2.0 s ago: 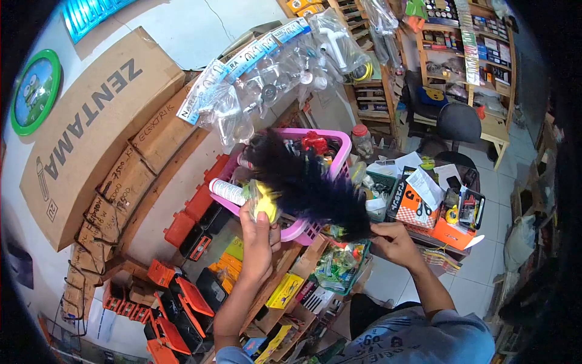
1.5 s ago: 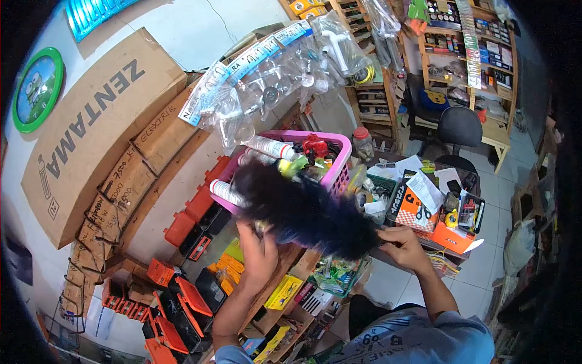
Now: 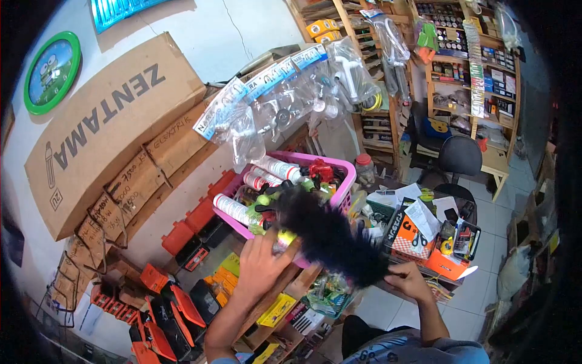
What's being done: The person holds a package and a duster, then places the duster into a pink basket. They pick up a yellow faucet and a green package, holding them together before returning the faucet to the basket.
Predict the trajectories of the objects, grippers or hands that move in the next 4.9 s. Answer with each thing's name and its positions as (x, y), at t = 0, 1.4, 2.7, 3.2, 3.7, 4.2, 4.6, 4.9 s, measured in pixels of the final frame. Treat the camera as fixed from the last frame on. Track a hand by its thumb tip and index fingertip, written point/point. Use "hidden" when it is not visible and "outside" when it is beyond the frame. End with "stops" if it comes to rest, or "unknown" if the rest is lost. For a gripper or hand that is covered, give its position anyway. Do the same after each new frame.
black feather duster: (332, 238) (337, 239) (370, 212) (328, 234) (325, 235) (354, 212) (345, 222) (323, 244)
yellow faucet in clear bag: (286, 238) (275, 236) (306, 254) (282, 225) (280, 237) (294, 237) (290, 229) (291, 254)
left hand: (286, 258)/(298, 239) (277, 257)/(280, 247) (277, 252)/(270, 252) (260, 234)/(261, 228) (262, 230)/(265, 233) (268, 235)/(287, 243) (293, 255)/(296, 246) (297, 268)/(298, 261)
right hand: (385, 282)/(383, 274) (389, 288)/(396, 291) (404, 274)/(414, 281) (374, 288)/(371, 275) (374, 286)/(378, 290) (383, 278)/(390, 287) (382, 280)/(391, 287) (384, 289)/(379, 278)

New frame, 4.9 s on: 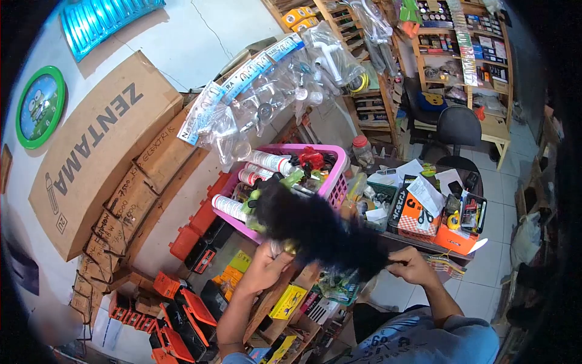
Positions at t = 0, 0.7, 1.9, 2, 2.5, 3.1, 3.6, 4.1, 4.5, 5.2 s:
black feather duster: (320, 232) (333, 220) (329, 240) (335, 216) (334, 222) (322, 252) (329, 253) (352, 178) (326, 148) (266, 172)
yellow faucet in clear bag: (286, 246) (286, 233) (284, 230) (284, 230) (283, 232) (290, 217) (280, 212) (295, 225) (318, 244) (335, 264)
left hand: (293, 259)/(294, 251) (289, 255)/(289, 233) (285, 257)/(284, 239) (287, 258)/(287, 238) (282, 255)/(284, 236) (287, 262)/(285, 254) (280, 247)/(281, 242) (294, 255)/(295, 235) (312, 275)/(312, 240) (321, 292)/(317, 272)
right hand: (387, 273)/(381, 261) (395, 271)/(392, 260) (398, 270)/(392, 257) (397, 271)/(392, 259) (397, 269)/(391, 257) (395, 265)/(389, 258) (393, 268)/(398, 264) (396, 240)/(400, 244) (383, 164)/(372, 151) (297, 171)/(297, 164)

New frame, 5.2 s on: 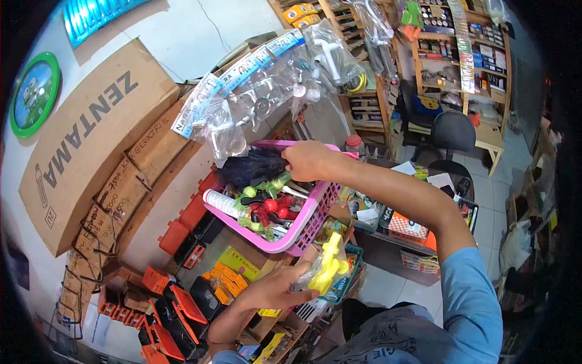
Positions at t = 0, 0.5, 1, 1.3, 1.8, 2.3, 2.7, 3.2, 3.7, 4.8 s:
black feather duster: (259, 168) (260, 165) (271, 163) stops
yellow faucet in clear bag: (328, 265) (324, 262) (329, 300) (333, 301) (342, 237) (323, 236) (319, 241) (320, 239) hidden hidden
left hand: (314, 292)/(310, 272) (313, 287)/(321, 263) (313, 311)/(319, 297) (314, 304)/(315, 291) (321, 307)/(325, 287) (315, 305)/(321, 284) (315, 302)/(318, 284) (315, 299)/(317, 280) (315, 296)/(317, 277) (315, 296)/(315, 275)
right hand: (292, 169)/(293, 161) (310, 186)/(302, 166) (347, 316)/(338, 292) (343, 302)/(337, 289) (351, 236)/(353, 233) (322, 241)/(326, 230) (322, 248)/(326, 240) (326, 246)/(323, 236) (312, 233)/(308, 225) (312, 234)/(312, 225)

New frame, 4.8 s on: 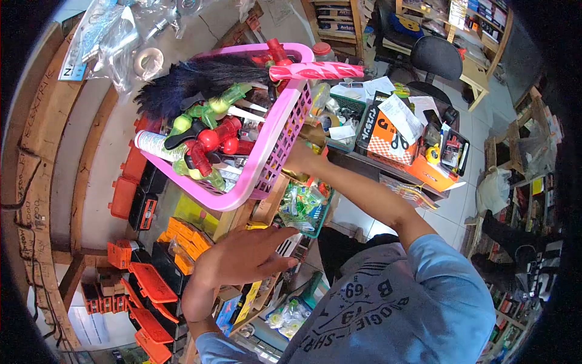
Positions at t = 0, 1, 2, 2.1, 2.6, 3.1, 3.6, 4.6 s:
green CISAL package: (302, 204) (302, 204) (303, 204) (310, 197) (356, 215) (340, 203) (319, 230) (308, 199)
left hand: (293, 264)/(289, 229) (289, 266)/(285, 233) (292, 270)/(287, 247) (292, 273)/(289, 249) (307, 256)/(307, 236) (322, 252)/(320, 208) (291, 199)/(305, 192) (289, 194)/(304, 189)
right hand: (278, 161)/(277, 149) (289, 161)/(296, 159) (313, 185)/(318, 188) (322, 189)/(323, 191) (391, 213)/(379, 204) (347, 264)/(341, 252) (332, 232)/(320, 225) (313, 99)/(321, 75)

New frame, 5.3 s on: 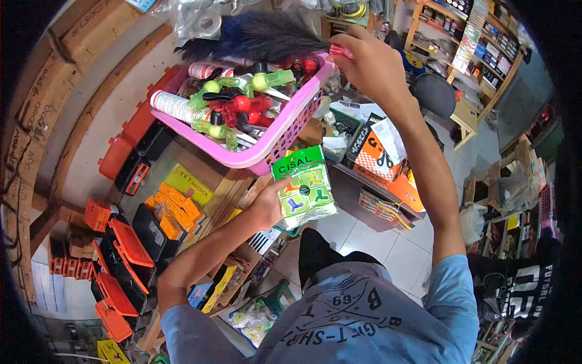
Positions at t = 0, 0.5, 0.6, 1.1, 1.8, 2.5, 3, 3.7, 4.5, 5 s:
black feather duster: (264, 38) (294, 63) (294, 65) (320, 80) (360, 191) (334, 217) (313, 217) (350, 185) (322, 233) (341, 213)
green CISAL package: (304, 188) (303, 179) (301, 184) (303, 186) (304, 192) (298, 231) (291, 239) (303, 206) (304, 189) (302, 206)
left hand: (289, 176)/(304, 176) (288, 167)/(311, 167) (283, 168)/(307, 169) (283, 170)/(306, 173) (282, 169)/(308, 175) (290, 196)/(308, 211) (295, 212)/(287, 204) (285, 171)/(311, 188) (279, 168)/(308, 176) (279, 170)/(307, 176)
right hand: (337, 59)/(337, 45) (328, 142)/(329, 146) (322, 155)/(320, 161) (359, 166)/(357, 171) (392, 249)/(386, 250) (375, 254)/(383, 259) (358, 252)/(362, 259) (370, 233)/(371, 248) (377, 253)/(385, 259) (386, 247)/(394, 254)

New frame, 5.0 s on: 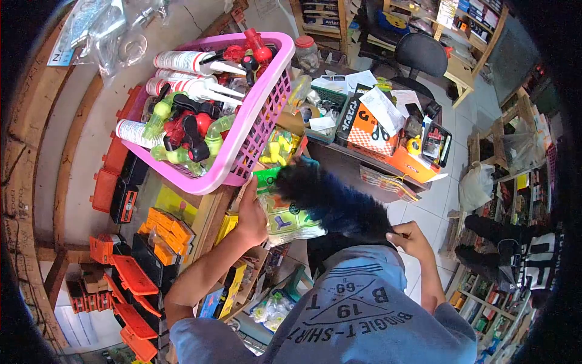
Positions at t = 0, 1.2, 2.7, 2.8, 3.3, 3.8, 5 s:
black feather duster: (336, 204) (333, 216) (335, 190) (324, 216) (326, 208) (334, 202) (337, 208)
green CISAL package: (287, 211) (285, 205) (291, 213) (291, 211) (293, 222) (292, 217) (291, 215)
left hand: (255, 177)/(288, 177) (256, 178)/(288, 179) (262, 181)/(293, 186) (261, 179)/(291, 185) (262, 182)/(294, 188) (256, 178)/(293, 185) (256, 177)/(294, 183)

